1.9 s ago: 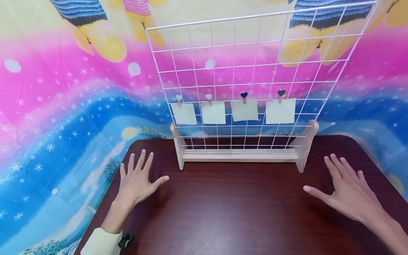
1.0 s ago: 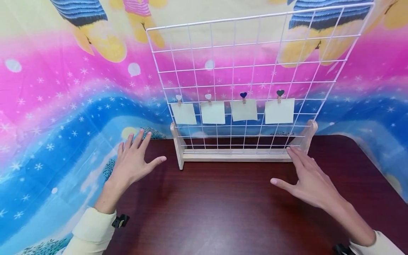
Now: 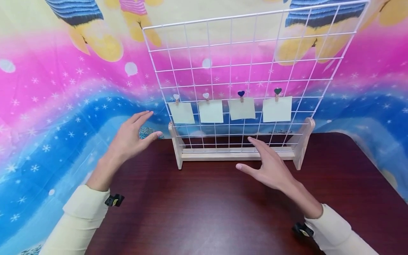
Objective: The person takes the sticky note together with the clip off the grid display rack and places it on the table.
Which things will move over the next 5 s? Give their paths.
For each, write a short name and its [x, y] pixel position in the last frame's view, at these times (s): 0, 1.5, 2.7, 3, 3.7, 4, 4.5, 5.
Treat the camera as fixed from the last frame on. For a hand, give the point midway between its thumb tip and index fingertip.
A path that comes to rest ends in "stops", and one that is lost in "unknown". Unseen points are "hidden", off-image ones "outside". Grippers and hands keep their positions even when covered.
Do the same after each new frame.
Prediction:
left hand: [158, 123] [166, 102] [176, 99] [177, 98] [179, 98] [181, 99] stops
right hand: [245, 151] [215, 135] [201, 131] [199, 129] [195, 126] [194, 126] [192, 122] [190, 122]

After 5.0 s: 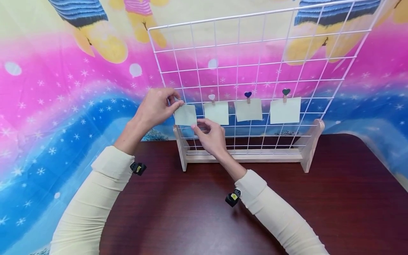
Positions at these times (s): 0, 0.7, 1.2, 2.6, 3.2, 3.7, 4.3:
pale green sticky note: [186, 115] [185, 114] [185, 115] [195, 135] [222, 145] [249, 160] [273, 181]
white heart clip: [182, 102] [180, 102] [180, 102] [175, 99] [177, 124] [181, 141] [188, 161]
left hand: [184, 103] [182, 102] [181, 101] [174, 95] [175, 121] [179, 139] [189, 159]
right hand: [195, 123] [193, 122] [193, 123] [206, 142] [232, 153] [260, 167] [285, 189]

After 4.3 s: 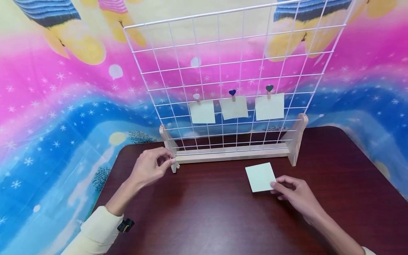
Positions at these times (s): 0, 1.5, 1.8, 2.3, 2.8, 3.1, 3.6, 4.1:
pale green sticky note: [261, 177] [262, 196] stops
white heart clip: [175, 163] [203, 194] stops
left hand: [177, 160] [204, 192] [205, 192] [203, 184] [200, 168] [197, 158] [194, 140] [193, 117]
right hand: [273, 184] [277, 203] [279, 199] [271, 190] [256, 176] [247, 170] [237, 156] [230, 145]

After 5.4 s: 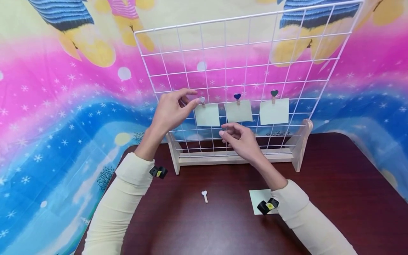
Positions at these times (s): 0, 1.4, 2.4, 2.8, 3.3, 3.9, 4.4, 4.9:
pale green sticky note: [207, 115] [207, 115] [206, 116] [207, 117] [209, 123] [221, 140] [239, 153] [264, 166]
white heart clip: [202, 102] [202, 100] [202, 102] [200, 99] [201, 109] [197, 125] [191, 142] [188, 158]
left hand: [201, 97] [205, 98] [205, 100] [203, 96] [203, 106] [198, 125] [193, 141] [190, 158]
right hand: [222, 130] [215, 124] [214, 125] [215, 126] [218, 132] [232, 149] [251, 163] [274, 176]

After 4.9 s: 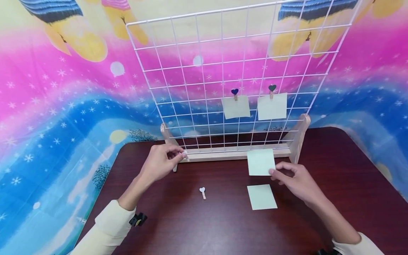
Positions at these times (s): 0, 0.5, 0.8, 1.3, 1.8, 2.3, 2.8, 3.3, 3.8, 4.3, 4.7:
pale green sticky note: [261, 162] [277, 176] [285, 181] [290, 188] [290, 193] [290, 195] stops
white heart clip: [185, 156] [183, 168] [183, 175] [185, 187] [186, 194] [188, 198] stops
left hand: [187, 155] [184, 168] [185, 175] [187, 187] [188, 194] [189, 197] [188, 193] [190, 177] [195, 157] [205, 133] [213, 119]
right hand: [272, 172] [288, 187] [298, 192] [303, 199] [304, 203] [306, 202] [302, 196] [281, 181] [271, 162] [264, 146] [259, 134]

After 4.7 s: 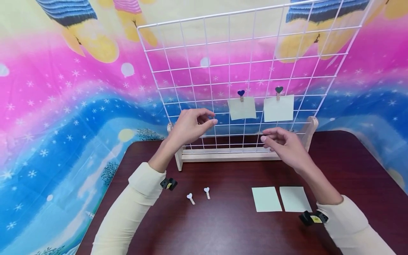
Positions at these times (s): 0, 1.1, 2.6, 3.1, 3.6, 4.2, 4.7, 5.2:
pale green sticky note: [242, 108] [242, 108] [243, 108] [243, 108] [243, 110] [249, 118] [259, 129] [271, 144]
dark blue heart clip: [241, 95] [241, 95] [242, 94] [242, 96] [241, 96] [239, 101] [230, 120] [218, 136]
left hand: [219, 120] [234, 100] [245, 94] [245, 96] [243, 95] [241, 100] [232, 118] [220, 135]
right hand: [265, 136] [259, 118] [252, 116] [252, 116] [252, 117] [260, 125] [271, 137] [283, 152]

